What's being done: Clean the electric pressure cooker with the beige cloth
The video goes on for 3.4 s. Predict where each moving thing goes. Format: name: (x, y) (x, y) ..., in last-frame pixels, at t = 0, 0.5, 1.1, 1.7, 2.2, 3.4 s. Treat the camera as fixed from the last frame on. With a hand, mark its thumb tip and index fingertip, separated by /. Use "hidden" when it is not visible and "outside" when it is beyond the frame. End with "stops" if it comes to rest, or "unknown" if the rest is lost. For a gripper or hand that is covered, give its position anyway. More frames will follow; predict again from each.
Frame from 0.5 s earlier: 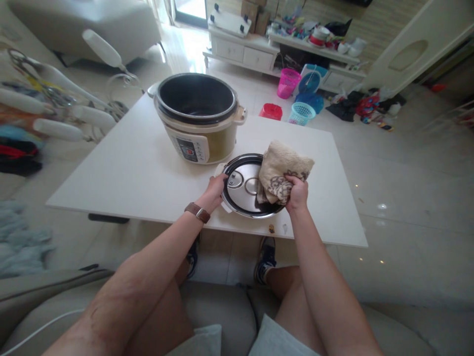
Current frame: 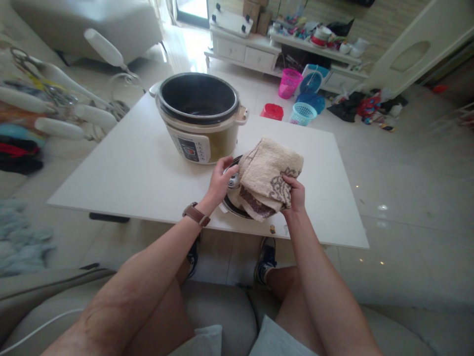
beige patterned cloth: (268, 176) (248, 172) (252, 179) (253, 190) (246, 158) (247, 163)
left hand: (236, 164)/(234, 159) (241, 168)/(243, 165) (250, 194)/(261, 178) (247, 197)/(255, 195) (238, 176)/(242, 165) (241, 183)/(256, 172)
right hand: (278, 176)/(272, 170) (291, 170)/(293, 166) (285, 180)/(286, 174) (287, 181)/(288, 175) (286, 180)/(286, 175) (284, 179)/(283, 176)

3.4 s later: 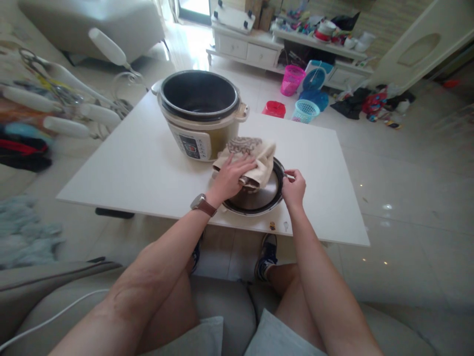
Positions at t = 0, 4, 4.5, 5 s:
beige patterned cloth: (247, 160) (250, 174) stops
left hand: (241, 179)/(256, 168) (247, 190)/(261, 179) stops

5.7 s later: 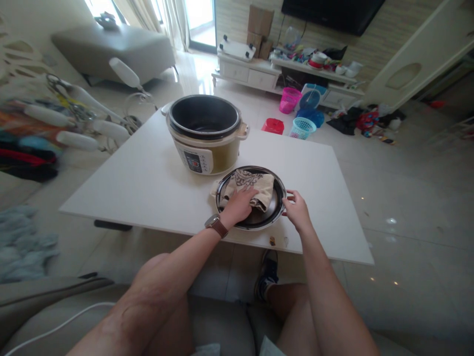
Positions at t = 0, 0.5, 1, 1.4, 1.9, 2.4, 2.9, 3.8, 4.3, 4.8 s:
beige patterned cloth: (250, 187) (256, 191) (251, 166) (246, 186) (247, 185) (246, 186) (259, 197) (246, 186) (254, 190) (257, 196)
left hand: (245, 205)/(259, 193) (253, 209)/(272, 199) (239, 184)/(247, 169) (241, 202)/(256, 194) (237, 198)/(250, 186) (239, 196)/(251, 183) (256, 207)/(268, 200) (241, 202)/(256, 191) (246, 209)/(266, 196) (243, 213)/(266, 207)

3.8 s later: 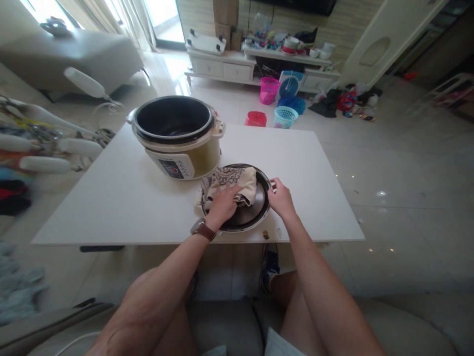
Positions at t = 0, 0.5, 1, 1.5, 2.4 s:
beige patterned cloth: (232, 185) (239, 188) (243, 193) (244, 199) (244, 200)
left hand: (228, 202)/(243, 188) (235, 208)/(253, 192) (232, 213)/(254, 203) (236, 212)/(251, 206) (240, 213)/(250, 212)

